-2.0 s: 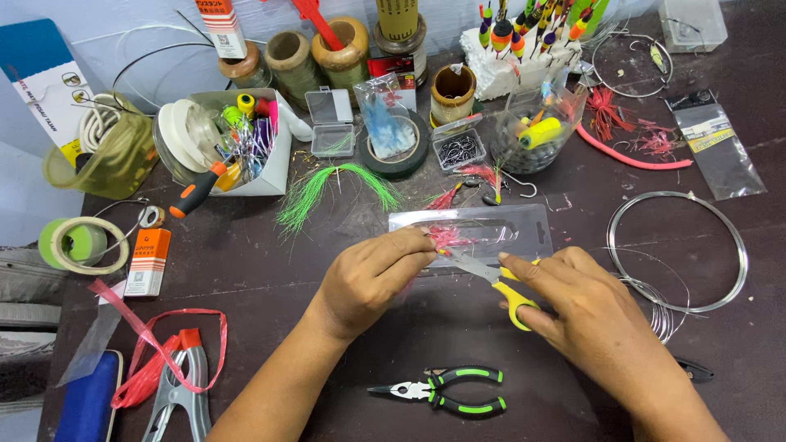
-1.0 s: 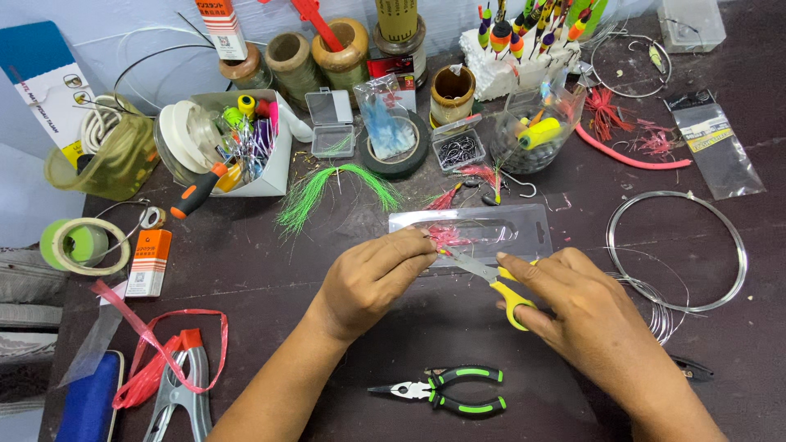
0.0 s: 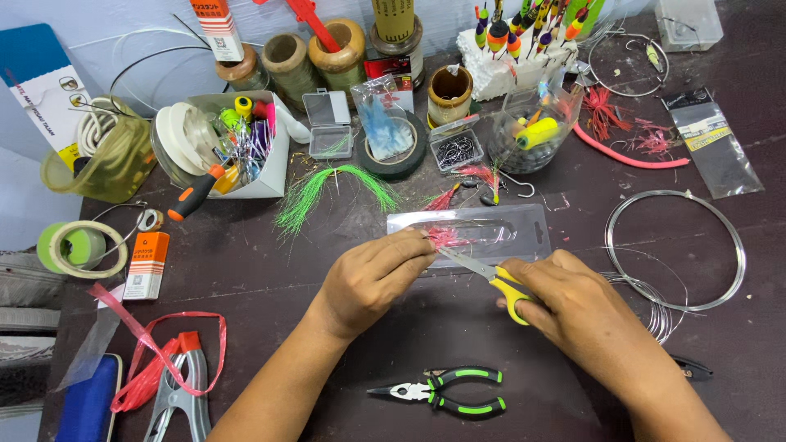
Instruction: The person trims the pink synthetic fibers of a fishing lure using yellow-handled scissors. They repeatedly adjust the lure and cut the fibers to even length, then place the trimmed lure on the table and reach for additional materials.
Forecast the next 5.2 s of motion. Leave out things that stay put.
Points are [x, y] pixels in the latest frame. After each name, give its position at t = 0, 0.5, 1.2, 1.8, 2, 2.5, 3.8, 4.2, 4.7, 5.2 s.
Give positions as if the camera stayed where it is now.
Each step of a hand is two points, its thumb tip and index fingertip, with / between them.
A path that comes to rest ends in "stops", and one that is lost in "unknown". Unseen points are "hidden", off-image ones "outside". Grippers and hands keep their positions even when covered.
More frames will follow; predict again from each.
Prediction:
yellow-handled scissors: [496, 277] [497, 278] [498, 277] [494, 271] [497, 268] [479, 291] [495, 251] [492, 259] [506, 251] [509, 238]
pink fiber fishing lure: [436, 249] [436, 251] [437, 252] [423, 258] [421, 257] [403, 259] [415, 263] [430, 259] [424, 261] [439, 240]
left hand: [424, 260]/[432, 256] [424, 262]/[431, 259] [423, 262]/[430, 258] [418, 255]/[426, 247] [424, 251]/[420, 242] [422, 253]/[438, 223] [439, 258]/[427, 263] [444, 268]/[434, 280] [452, 266]/[452, 225] [422, 229]/[414, 182]
right hand: [513, 311]/[499, 281] [514, 308]/[507, 296] [513, 303]/[507, 294] [509, 306]/[503, 257] [505, 296]/[505, 253] [472, 321]/[454, 300] [455, 251]/[451, 234] [447, 263]/[440, 256] [456, 242]/[451, 240] [457, 226]/[452, 225]

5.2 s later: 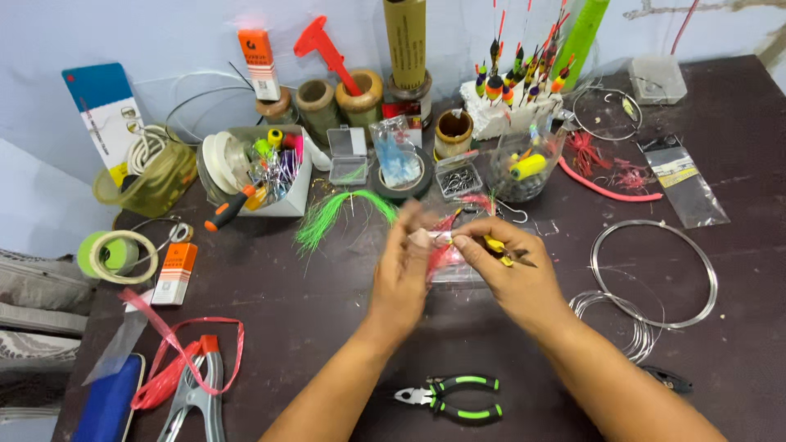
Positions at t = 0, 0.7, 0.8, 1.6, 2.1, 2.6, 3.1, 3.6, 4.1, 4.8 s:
yellow-handled scissors: [497, 248] [496, 220] [502, 228] [484, 295] [505, 282] [493, 282] [486, 279] [484, 278] [502, 306] [504, 303]
pink fiber fishing lure: [440, 249] [427, 227] [426, 226] [439, 230] [441, 235] [436, 234] [441, 237] [443, 239] [445, 238] [449, 247]
left hand: [426, 237]/[420, 202] [419, 223]/[430, 238] [417, 220]/[429, 236] [433, 225]/[434, 246] [438, 235]/[442, 248] [430, 231]/[438, 246] [433, 228]/[441, 249] [436, 231]/[444, 251] [442, 231]/[440, 254] [448, 239]/[437, 261]
right hand: [455, 238]/[451, 237] [489, 226]/[475, 241] [514, 221]/[475, 225] [492, 333]/[453, 299] [501, 319]/[477, 286] [474, 320]/[482, 276] [481, 310]/[484, 258] [480, 312]/[481, 259] [492, 353]/[475, 307] [537, 326]/[492, 347]

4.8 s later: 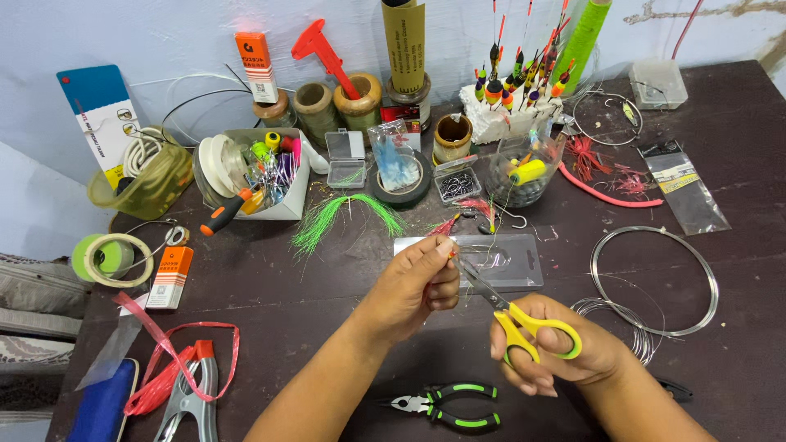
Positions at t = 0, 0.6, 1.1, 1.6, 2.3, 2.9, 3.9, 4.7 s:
yellow-handled scissors: [508, 313] [506, 316] [508, 317] [507, 320] [503, 321] [504, 319] [498, 307] [485, 286]
pink fiber fishing lure: [452, 254] [453, 256] [453, 258] [455, 259] [455, 260] [456, 258] [451, 246] [447, 234]
left hand: [452, 246]/[440, 268] [451, 249]/[449, 266] [450, 248]/[453, 266] [451, 250]/[456, 267] [453, 250]/[457, 270] [453, 251]/[456, 270] [451, 242]/[443, 259] [444, 224]/[447, 240]
right hand: [543, 337]/[496, 357] [545, 342]/[494, 362] [545, 344]/[495, 361] [543, 350]/[493, 362] [535, 356]/[488, 362] [541, 350]/[491, 360] [510, 341]/[486, 339] [494, 301]/[481, 320]

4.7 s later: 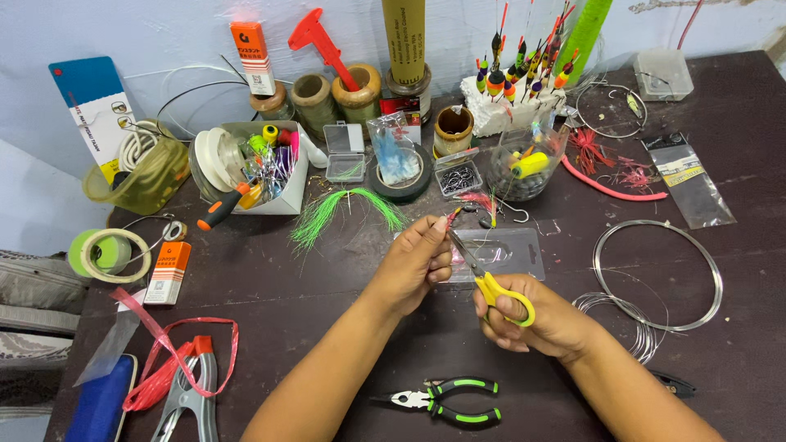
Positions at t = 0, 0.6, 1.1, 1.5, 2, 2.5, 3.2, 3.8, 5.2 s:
yellow-handled scissors: [485, 281] [485, 282] [495, 271] [503, 262] [502, 264] [484, 279] [504, 265] [473, 276] [490, 259]
pink fiber fishing lure: [447, 228] [446, 226] [445, 230] [444, 230] [418, 239] [435, 230] [427, 215] [445, 225] [442, 258]
left hand: [444, 218]/[447, 234] [444, 222]/[441, 237] [438, 220]/[442, 236] [439, 221]/[442, 240] [441, 225]/[440, 229] [441, 225]/[438, 224] [427, 216]/[428, 215] [437, 226]/[435, 227] [447, 236]/[448, 222]
right hand: [495, 296]/[481, 315] [498, 305]/[486, 314] [508, 303]/[487, 256] [511, 285]/[505, 242] [507, 290]/[503, 242] [466, 313]/[473, 272] [481, 295]/[493, 260] [457, 306]/[469, 278] [501, 271]/[502, 238]

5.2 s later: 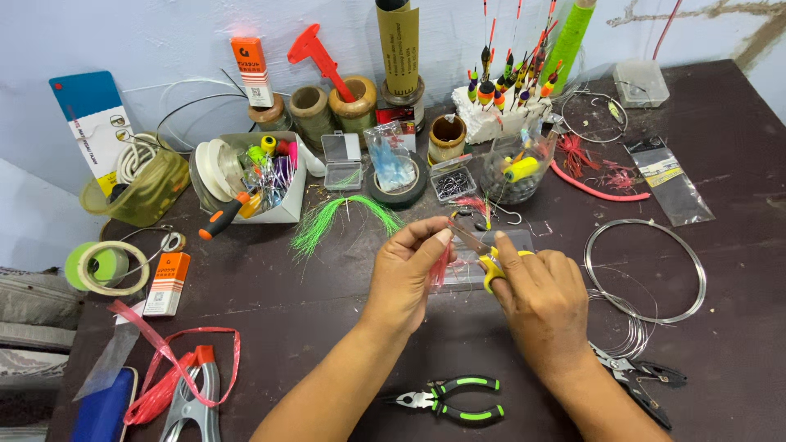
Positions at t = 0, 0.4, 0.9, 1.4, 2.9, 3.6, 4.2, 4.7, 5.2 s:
pink fiber fishing lure: [442, 258] [443, 257] [441, 254] [442, 254] [439, 243] stops
left hand: [446, 237]/[446, 224] [446, 234]/[446, 223] [447, 234]/[445, 224] [445, 235]/[444, 225] [447, 238]/[432, 216] stops
right hand: [499, 270]/[498, 237] [501, 269]/[501, 240] [484, 267]/[499, 245] [491, 270]/[499, 248] [489, 265]/[502, 249] [485, 273]/[498, 242] [490, 269]/[499, 241] [481, 270]/[495, 242] [496, 262]/[499, 245]

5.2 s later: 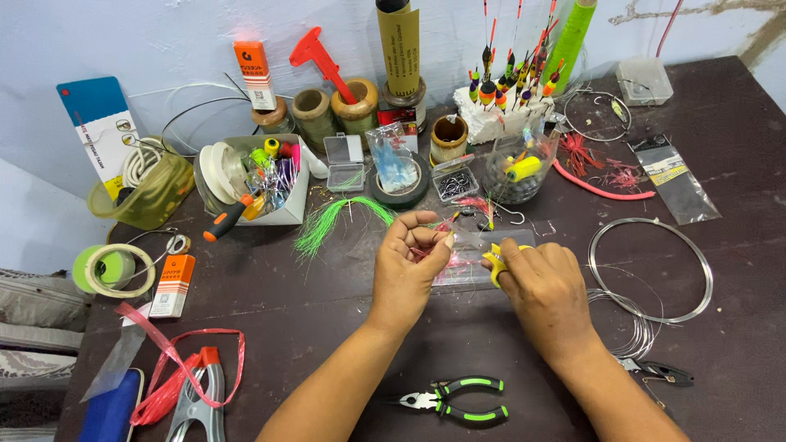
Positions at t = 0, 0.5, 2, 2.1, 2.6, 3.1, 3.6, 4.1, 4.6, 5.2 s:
yellow-handled scissors: [491, 254] [500, 251] [462, 332] stops
pink fiber fishing lure: [435, 243] [415, 232] [397, 239] [396, 238] [375, 226] [373, 221] [395, 219] [401, 209] [396, 197] [397, 213]
left hand: [453, 241]/[436, 214] [431, 229]/[423, 214] [397, 229]/[387, 206] [395, 228]/[386, 204] [374, 215]/[362, 192] [364, 203]/[362, 191] [379, 210]/[371, 200] [383, 208]/[382, 204] [365, 199]/[366, 197] [378, 226]/[375, 228]
right hand: [496, 261]/[500, 245] [508, 275]/[501, 243] [435, 301]/[430, 273] [411, 292]/[404, 228] [420, 237]/[409, 243] [443, 207]/[430, 219] [452, 204]/[447, 171] [428, 221]/[419, 188] [393, 260]/[381, 271] [462, 234]/[494, 239]

